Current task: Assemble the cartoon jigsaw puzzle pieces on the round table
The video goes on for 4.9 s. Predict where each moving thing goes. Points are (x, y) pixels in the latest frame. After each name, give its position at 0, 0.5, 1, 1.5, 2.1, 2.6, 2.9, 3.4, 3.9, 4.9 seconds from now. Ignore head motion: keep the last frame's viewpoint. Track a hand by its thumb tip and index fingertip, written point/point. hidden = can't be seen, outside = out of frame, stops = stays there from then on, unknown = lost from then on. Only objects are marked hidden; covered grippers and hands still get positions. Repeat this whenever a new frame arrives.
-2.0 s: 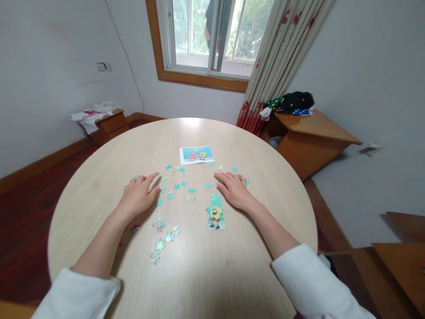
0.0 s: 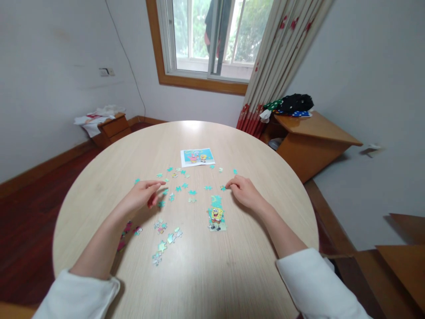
left hand: (162, 185)/(167, 185) (145, 178)/(150, 173) (130, 181)/(136, 173) (109, 173)/(108, 165) (96, 170)/(100, 168) (129, 175)/(132, 176) (136, 181)/(137, 181) (146, 195)/(141, 197) (152, 200)/(149, 197) (174, 200)/(174, 195)

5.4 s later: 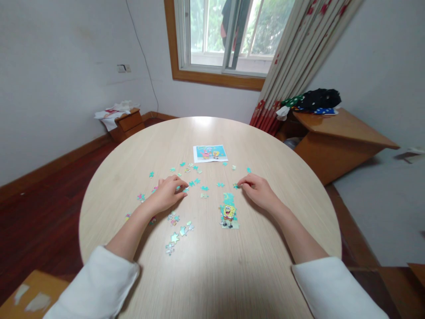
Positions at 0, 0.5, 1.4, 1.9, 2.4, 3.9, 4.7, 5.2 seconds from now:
small turquoise jigsaw piece: (186, 191) (185, 188) (184, 186) (184, 185) (196, 200) (224, 198) (218, 201) (217, 202)
left hand: (186, 193)/(187, 190) (184, 189)/(186, 189) (185, 185)/(184, 189) (185, 184)/(185, 188) (198, 201)/(201, 202) (203, 200)/(204, 205) stops
right hand: (244, 184)/(238, 187) (245, 184)/(238, 187) (191, 222)/(188, 218) (192, 221)/(191, 218) (196, 207)/(196, 210) (224, 194)/(220, 197) (219, 197)/(213, 200) (218, 198)/(213, 201)

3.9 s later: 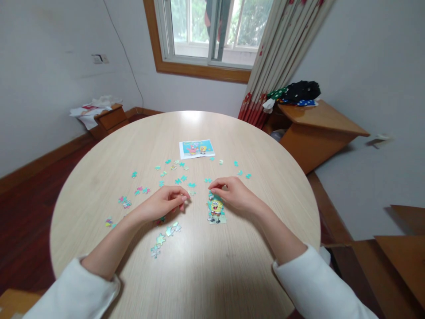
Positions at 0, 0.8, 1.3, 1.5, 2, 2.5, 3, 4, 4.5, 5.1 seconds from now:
small turquoise jigsaw piece: (211, 194) (205, 197) (205, 198) (204, 196) (196, 193) (198, 195) (208, 197) stops
left hand: (189, 197)/(191, 203) (191, 199)/(192, 204) (190, 199)/(192, 204) (189, 198)/(191, 203) (197, 194)/(195, 200) (197, 195)/(192, 206) (193, 193)/(189, 202) stops
right hand: (211, 190)/(207, 193) (206, 193)/(201, 196) (205, 194)/(201, 197) (205, 192)/(202, 195) (194, 195)/(199, 195) (196, 198)/(190, 196) (205, 195)/(205, 196) (207, 194)/(205, 197) (208, 194)/(206, 197) (216, 181)/(212, 183)

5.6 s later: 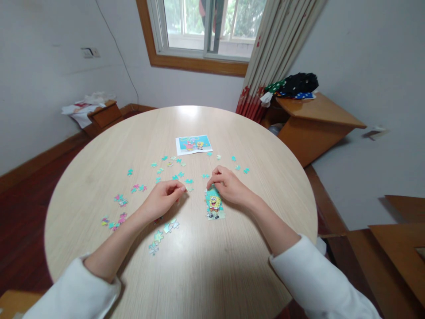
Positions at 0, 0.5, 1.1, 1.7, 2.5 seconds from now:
left hand: (187, 188)/(183, 198) (186, 187)/(183, 197) (172, 176)/(171, 183) (160, 170)/(158, 170) (126, 158)/(124, 160)
right hand: (216, 183)/(206, 191) (214, 185)/(205, 193) (221, 169)/(217, 169) (228, 167)/(229, 166) (227, 168)/(228, 167)

